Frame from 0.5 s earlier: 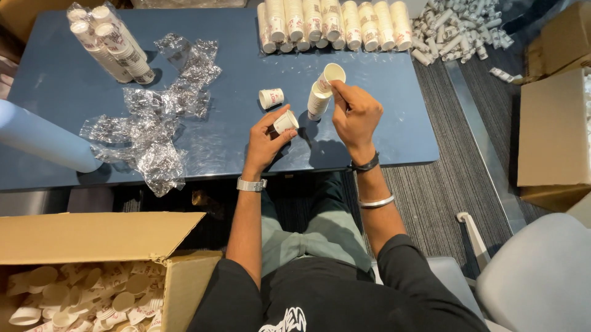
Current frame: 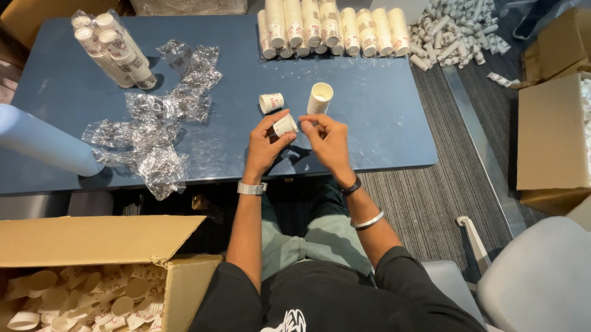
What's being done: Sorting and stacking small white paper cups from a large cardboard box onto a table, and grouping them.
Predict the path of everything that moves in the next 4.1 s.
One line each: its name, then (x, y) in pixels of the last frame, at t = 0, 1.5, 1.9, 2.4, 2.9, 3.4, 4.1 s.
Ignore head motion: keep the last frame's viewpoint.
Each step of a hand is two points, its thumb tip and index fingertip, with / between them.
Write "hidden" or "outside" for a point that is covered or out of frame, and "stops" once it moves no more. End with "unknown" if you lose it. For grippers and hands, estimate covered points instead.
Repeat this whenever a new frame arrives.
white paper cup: (284, 125) (319, 91) (319, 91) hidden hidden hidden hidden
short stack of white paper cups: (271, 102) (279, 122) (283, 124) (277, 125) (279, 125) stops
left hand: (296, 136)/(288, 111) (270, 123)/(269, 122) (287, 124)/(280, 107) (286, 122)/(282, 110) (289, 126)/(281, 111) (292, 129)/(282, 109) (293, 131)/(287, 111)
right hand: (306, 123)/(304, 117) (300, 127)/(296, 116) (292, 130)/(289, 126) (324, 97)/(325, 90) (315, 104)/(313, 96) (322, 97)/(324, 94) (290, 128)/(290, 128)

